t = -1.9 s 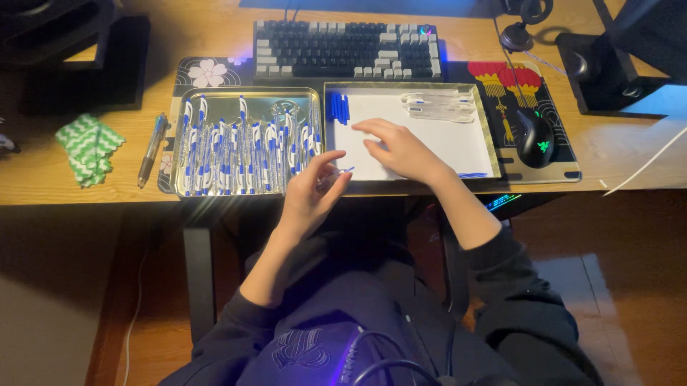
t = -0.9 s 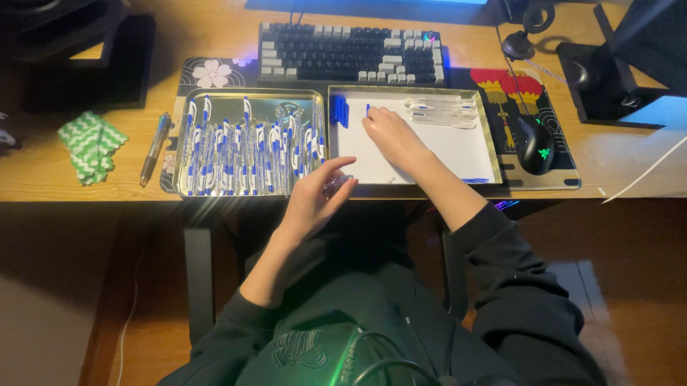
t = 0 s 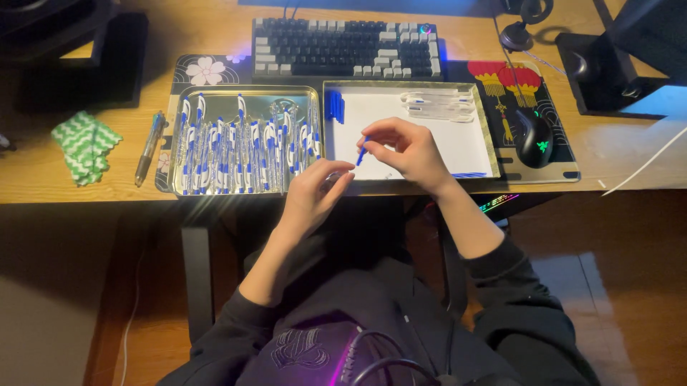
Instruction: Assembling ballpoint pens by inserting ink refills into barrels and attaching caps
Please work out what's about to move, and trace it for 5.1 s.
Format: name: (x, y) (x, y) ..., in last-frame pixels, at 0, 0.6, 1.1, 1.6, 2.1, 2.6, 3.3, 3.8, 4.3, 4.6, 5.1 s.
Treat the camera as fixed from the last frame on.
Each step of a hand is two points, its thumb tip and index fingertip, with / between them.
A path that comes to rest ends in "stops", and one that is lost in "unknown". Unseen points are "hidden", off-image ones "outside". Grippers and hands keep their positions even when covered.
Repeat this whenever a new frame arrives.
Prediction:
clear pen barrel with white clip: (328, 179) (322, 178) (320, 178) (320, 179) (331, 179) (332, 180) (338, 178) (344, 182) (348, 178) (343, 171) (342, 177)
blue pen cap: (363, 152) (349, 161) (350, 160) (348, 161) (346, 172) (346, 172) (356, 174) (358, 171) (360, 168) (361, 166) (361, 174)
left hand: (352, 177)/(356, 169) (342, 168)/(347, 162) (343, 170)/(344, 163) (342, 170)/(344, 163) (349, 178)/(350, 166) (353, 182)/(350, 165) (342, 178)/(350, 169) (346, 181)/(353, 176) (349, 183)/(356, 172) (342, 177)/(347, 170) (340, 176)/(345, 172)
right hand: (364, 147)/(361, 131) (353, 164)/(353, 152) (355, 161)/(355, 146) (355, 160)/(355, 151) (351, 176)/(349, 168) (351, 180)/(349, 171) (358, 168)/(345, 166) (364, 178)/(355, 177) (367, 170)/(352, 170) (374, 160)/(354, 158) (366, 164)/(347, 169)

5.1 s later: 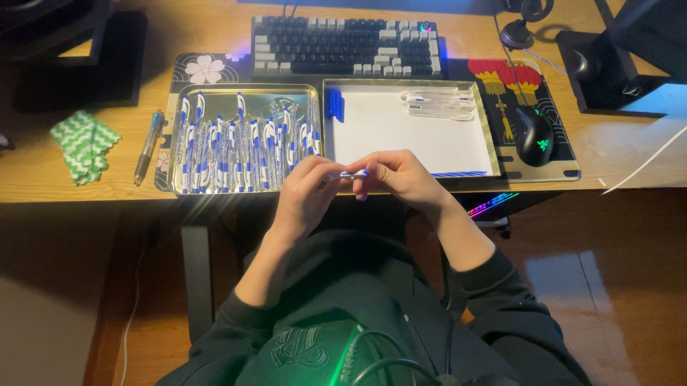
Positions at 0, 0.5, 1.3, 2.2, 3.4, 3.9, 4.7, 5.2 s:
clear pen barrel with white clip: (343, 176) (347, 176) (274, 141) (367, 194) (244, 145) hidden hidden hidden
blue pen cap: (363, 173) (366, 173) (297, 128) hidden hidden hidden hidden hidden
left hand: (341, 175)/(346, 171) (347, 176)/(351, 169) (276, 146)/(281, 137) (358, 192)/(363, 189) (252, 144)/(244, 132) (271, 148)/(266, 140) (335, 162)/(318, 145) (333, 180)/(320, 167)
right hand: (367, 163)/(348, 168) (371, 164)/(357, 166) (410, 132)/(394, 131) (390, 199)/(368, 190) (406, 145)/(391, 151) (425, 131)/(410, 137) (420, 133)/(406, 141) (423, 124)/(413, 128)

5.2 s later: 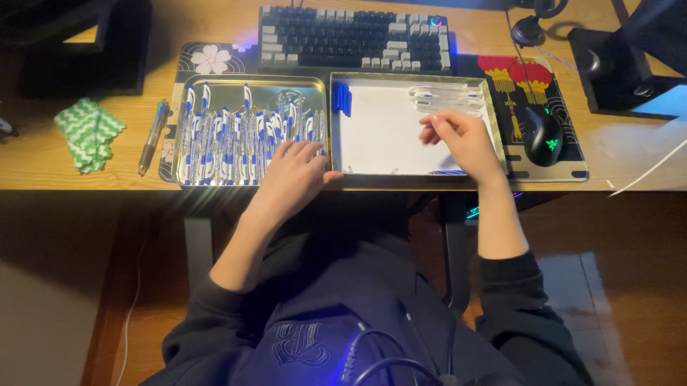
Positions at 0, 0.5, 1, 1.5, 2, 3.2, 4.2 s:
clear pen barrel with white clip: (449, 110) (443, 114) (419, 124) (363, 151) (314, 162) (307, 176) (320, 153)
small metal spring: hidden hidden hidden hidden hidden (369, 164) (358, 145)
left hand: (338, 174)/(325, 161) (337, 176)/(327, 159) (351, 167)/(352, 148) (344, 164)/(347, 150) (301, 143)/(309, 145) (314, 148)/(324, 153) (331, 157)/(339, 150)
right hand: (431, 119)/(421, 123) (439, 123)/(437, 110) (412, 127)/(413, 118) (376, 156)/(367, 136) (339, 174)/(339, 160) (371, 163)/(367, 158) (365, 145)/(355, 144)

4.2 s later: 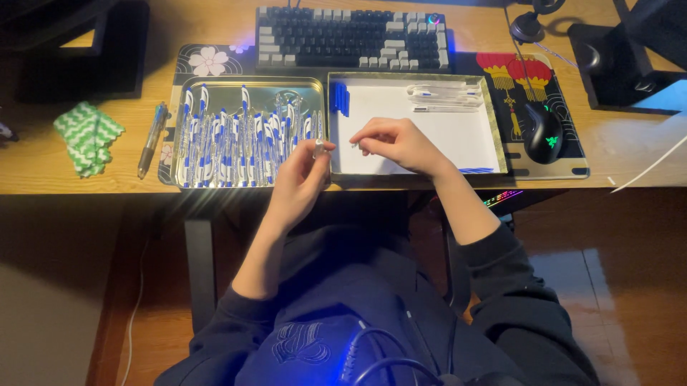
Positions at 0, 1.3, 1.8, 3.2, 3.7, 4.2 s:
clear pen barrel with white clip: (317, 153) (327, 171) (324, 168) (327, 162) (333, 159) (335, 162)
small metal spring: (354, 145) (344, 158) (347, 160) (349, 154) (352, 146) (350, 153)
left hand: (327, 157)/(335, 150) (344, 166)/(345, 158) (349, 167)/(346, 162) (345, 171)/(343, 162) (342, 163)/(342, 140) (344, 164)/(347, 145)
right hand: (362, 145)/(352, 144) (349, 164)/(342, 149) (352, 165)/(344, 153) (356, 155)/(351, 151) (357, 146)/(351, 141) (356, 152)/(350, 151)

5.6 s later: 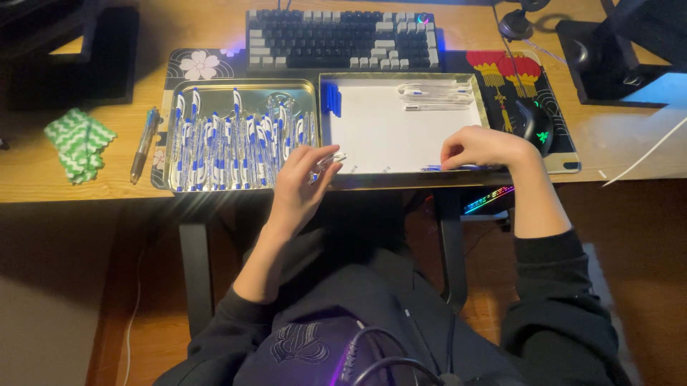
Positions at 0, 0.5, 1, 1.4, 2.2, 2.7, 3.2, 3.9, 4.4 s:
clear pen barrel with white clip: (325, 163) (328, 167) (334, 172) (330, 181) (325, 174) hidden hidden (310, 172) (295, 150)
blue ink refill: (453, 167) (408, 144) (377, 186) (382, 199) (360, 160) hidden hidden hidden hidden
left hand: (341, 165)/(341, 147) (338, 171)/(335, 158) (346, 175)/(350, 163) (347, 179)/(355, 169) (341, 173)/(343, 155) (341, 172)/(347, 167) (340, 175)/(343, 152) (327, 161)/(336, 148) (265, 145)/(275, 129)
right hand: (441, 172)/(444, 168) (413, 148)/(400, 141) (397, 221)/(362, 181) (405, 230)/(361, 190) (407, 146)/(404, 117) (515, 127)/(534, 105) (516, 127)/(530, 108) (468, 106)/(466, 105) (356, 140)/(343, 112)

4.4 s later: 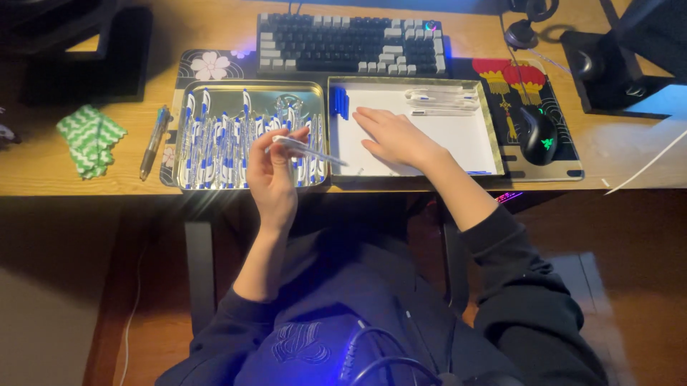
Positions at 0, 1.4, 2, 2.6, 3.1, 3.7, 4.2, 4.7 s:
clear pen barrel with white clip: (308, 151) (303, 176) (318, 162) (323, 172) (332, 176) (341, 181) (351, 170) (355, 181)
blue pen cap: (347, 106) (359, 108) (380, 114) (370, 147) (370, 154) (372, 167) (359, 152) (332, 139)
left hand: (279, 145)/(289, 130) (305, 145)/(296, 144) (334, 155)/(317, 155) (347, 163)/(345, 155) (356, 168)/(356, 161) (362, 174)/(362, 166) (346, 167)/(358, 156) (341, 160)/(322, 127)
right hand: (365, 143)/(352, 116) (361, 126)/(366, 126) (393, 119)/(390, 117) (366, 144)/(365, 139) (363, 155)/(362, 146) (373, 167)/(371, 157) (451, 130)/(446, 131) (524, 118)/(545, 104)

